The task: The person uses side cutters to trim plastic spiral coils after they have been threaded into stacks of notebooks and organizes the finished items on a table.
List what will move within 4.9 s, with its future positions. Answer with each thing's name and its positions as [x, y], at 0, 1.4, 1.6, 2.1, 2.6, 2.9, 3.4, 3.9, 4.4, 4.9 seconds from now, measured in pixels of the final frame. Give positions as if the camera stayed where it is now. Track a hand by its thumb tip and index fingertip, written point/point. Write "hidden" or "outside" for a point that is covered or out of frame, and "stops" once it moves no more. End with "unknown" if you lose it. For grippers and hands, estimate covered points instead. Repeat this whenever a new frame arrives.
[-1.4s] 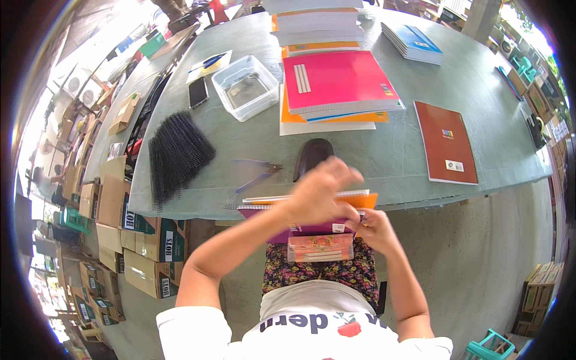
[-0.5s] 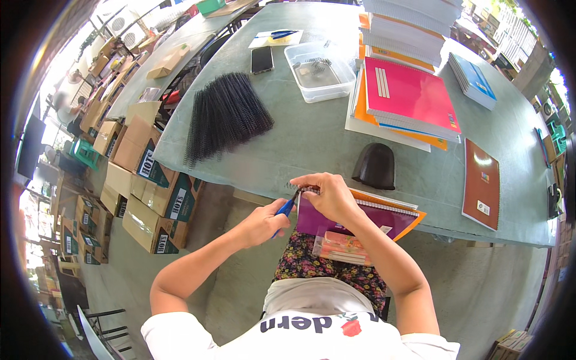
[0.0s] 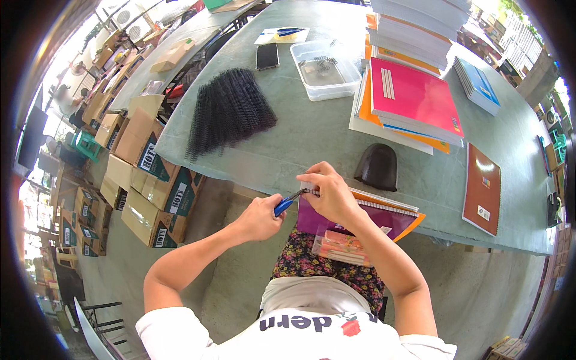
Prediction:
blue-handled side cutters: [286, 202] [291, 149] stops
purple spiral notebook: [364, 221] [373, 231] [345, 227] [439, 210] [459, 172] stops
brown spiral notebook: [482, 189] [482, 189] [482, 189] [478, 190] [533, 218] [526, 178] [470, 192] [481, 178] [482, 183] [482, 183]
left hand: [279, 214]/[280, 211] [308, 74]/[308, 67] [357, 159]/[358, 151] [414, 200]/[419, 179] [447, 197]/[443, 186] [431, 185]/[431, 177] [301, 47]/[302, 44] [330, 43]/[330, 42] [321, 97]/[326, 87] [257, 168]/[259, 162]
right hand: [305, 196]/[298, 187] [312, 226]/[311, 214] [379, 231]/[380, 225] [488, 209]/[503, 215] [540, 238]/[541, 235] [541, 205]/[539, 199] [489, 209]/[494, 205] [455, 187]/[471, 184] [377, 120]/[371, 104] [384, 119]/[371, 103]

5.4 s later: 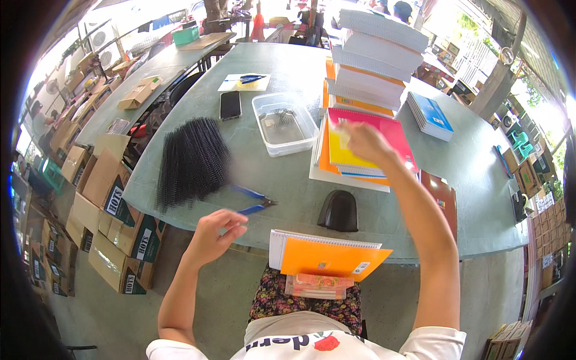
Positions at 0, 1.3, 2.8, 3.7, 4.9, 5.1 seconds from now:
white notebook: hidden [300, 263] [328, 262] [334, 260] stops
pink notebook: [383, 137] hidden [278, 241] [328, 239] [329, 245] [331, 245]
black spiral coil: hidden hidden [141, 173] [232, 246] [230, 244] [238, 243]
left hand: [240, 230]/[240, 220] [189, 192]/[178, 198] [139, 182]/[141, 183] [262, 252]/[262, 246] [256, 259]/[258, 250] [259, 251]/[260, 246]
right hand: [352, 138]/[335, 128] [318, 256]/[311, 247] [293, 255]/[281, 242] [278, 250]/[280, 238] [285, 256]/[282, 250] [274, 250]/[279, 245]

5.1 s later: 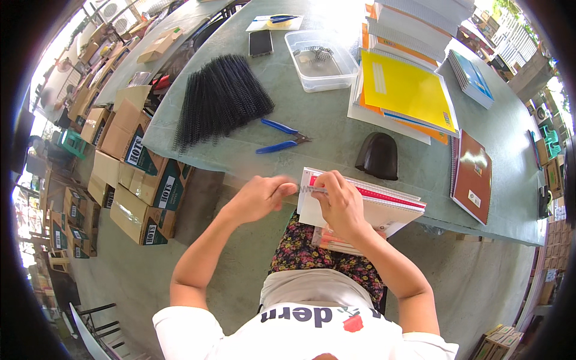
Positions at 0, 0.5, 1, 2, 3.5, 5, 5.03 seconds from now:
white notebook: [373, 214] [373, 212] [343, 210] [355, 207] [377, 214] [346, 206] [346, 205]
pink notebook: [373, 194] [378, 194] [355, 189] [368, 194] [361, 193] stops
black rubber pad: [378, 156] [378, 156] [309, 211] [326, 213] [362, 206] [366, 145] [366, 145]
black spiral coil: [270, 183] [269, 176] [269, 172] [287, 178] [344, 190] [347, 197] [347, 196]
left hand: [293, 193]/[294, 188] [360, 153]/[355, 136] [294, 204]/[296, 189] [316, 207]/[327, 198] [354, 194]/[362, 184] [393, 224]/[396, 215] [393, 224]/[396, 215]
right hand: [310, 193]/[316, 188] [309, 193]/[315, 185] [350, 211]/[354, 205] [351, 205]/[351, 200] [390, 209]/[379, 206] [382, 223]/[380, 218] [383, 223]/[381, 219]

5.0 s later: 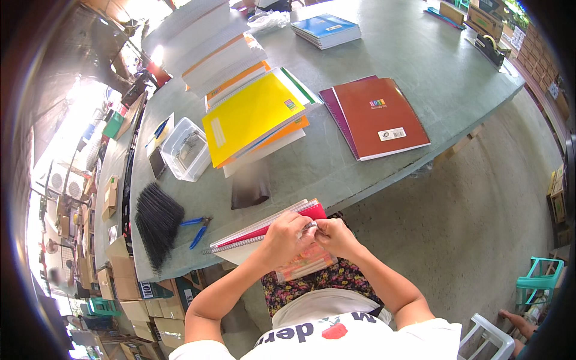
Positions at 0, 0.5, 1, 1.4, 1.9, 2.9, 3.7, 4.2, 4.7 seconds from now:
blue-handled side cutters: [198, 228] [198, 228] [198, 228] [204, 225] [178, 234] [217, 265] [187, 234] [200, 214] [194, 226]
white notebook: [256, 247] [249, 250] [238, 257] [230, 260] [244, 255] [245, 257] [239, 258] [272, 199] [394, 104]
black spiral coil: [252, 240] [254, 239] [259, 235] [257, 239] [269, 225] [272, 227] [273, 238] [317, 155] [326, 145]
left hand: [309, 233]/[308, 223] [314, 233]/[314, 217] outside [202, 231]/[205, 209] [190, 230]/[191, 229] [227, 269]/[226, 268] [207, 231]/[204, 227] [211, 212]/[202, 207] [149, 230]/[149, 230]
right hand: [308, 235]/[307, 232] [310, 237]/[309, 230] [280, 239]/[283, 225] [271, 249]/[268, 235] [228, 249]/[223, 240] [228, 249]/[222, 246] [233, 266]/[230, 260] [341, 181]/[334, 169] [388, 94]/[382, 86]

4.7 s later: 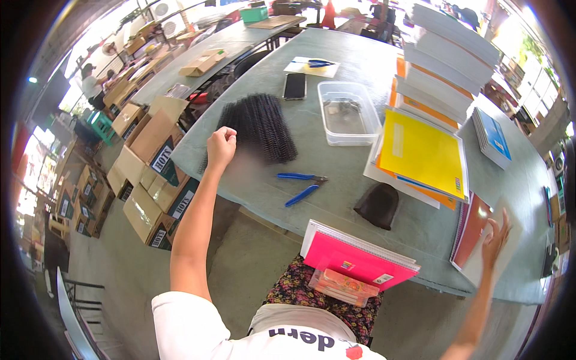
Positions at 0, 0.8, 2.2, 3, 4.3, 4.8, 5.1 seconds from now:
pink notebook: [358, 262] [358, 262] [369, 270] [369, 271] [357, 270] [356, 268] [357, 262]
black rubber pad: [378, 205] [378, 205] [378, 205] [378, 205] [315, 264] [319, 256] [315, 233]
black spiral coil: [459, 237] [471, 238] stops
black spiral coil: [214, 144] [229, 133] [280, 233] [280, 227] [312, 241] [320, 239] [338, 244]
left hand: [241, 133]/[240, 132] [233, 127]/[230, 135] [302, 243]/[303, 244] [298, 247]/[298, 237] [302, 252]/[313, 245] [310, 256]/[317, 248] [314, 258]/[329, 254]
right hand: [491, 236]/[493, 227] [414, 251]/[416, 241] [318, 247]/[328, 242] [322, 248]/[325, 241] [367, 262]/[369, 257] [363, 261]/[366, 258] [364, 261]/[364, 258]

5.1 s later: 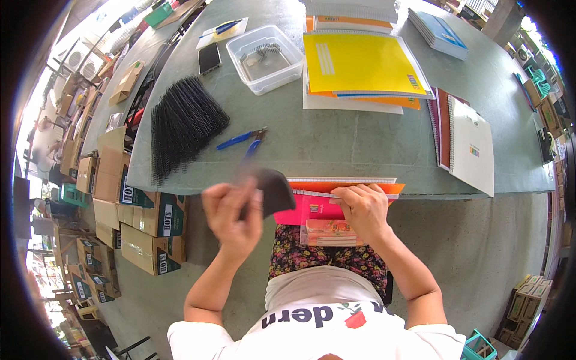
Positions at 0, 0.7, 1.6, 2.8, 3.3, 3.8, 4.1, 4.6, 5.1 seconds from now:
blue-handled side cutters: [247, 141] [247, 141] [247, 141] [247, 141] [247, 141] [247, 151] [256, 209] [255, 204] [259, 220]
pink notebook: [320, 207] [338, 204] [337, 203] [313, 202] [309, 202] [327, 206] [338, 201] [340, 201] [344, 200]
black rubber pad: [272, 192] [306, 197] [334, 227] [330, 135] stops
black spiral coil: [301, 193] [328, 188] [319, 186] [317, 190] [311, 186] [286, 190] [334, 183] [336, 185] [340, 184]
left hand: [284, 218]/[295, 207] [292, 202]/[304, 188] [327, 205]/[343, 195] [373, 203]/[379, 196] [387, 210]/[389, 200] [239, 169]/[236, 140] [255, 220]/[260, 212] [259, 215]/[263, 209] [263, 214]/[276, 218]
right hand: [337, 199]/[336, 196] [362, 199]/[365, 196] [368, 198]/[364, 192] [368, 204]/[367, 205] [371, 211]/[368, 208] [287, 204]/[304, 198] [269, 186]/[267, 177] [271, 191]/[256, 185] [273, 189]/[280, 183]

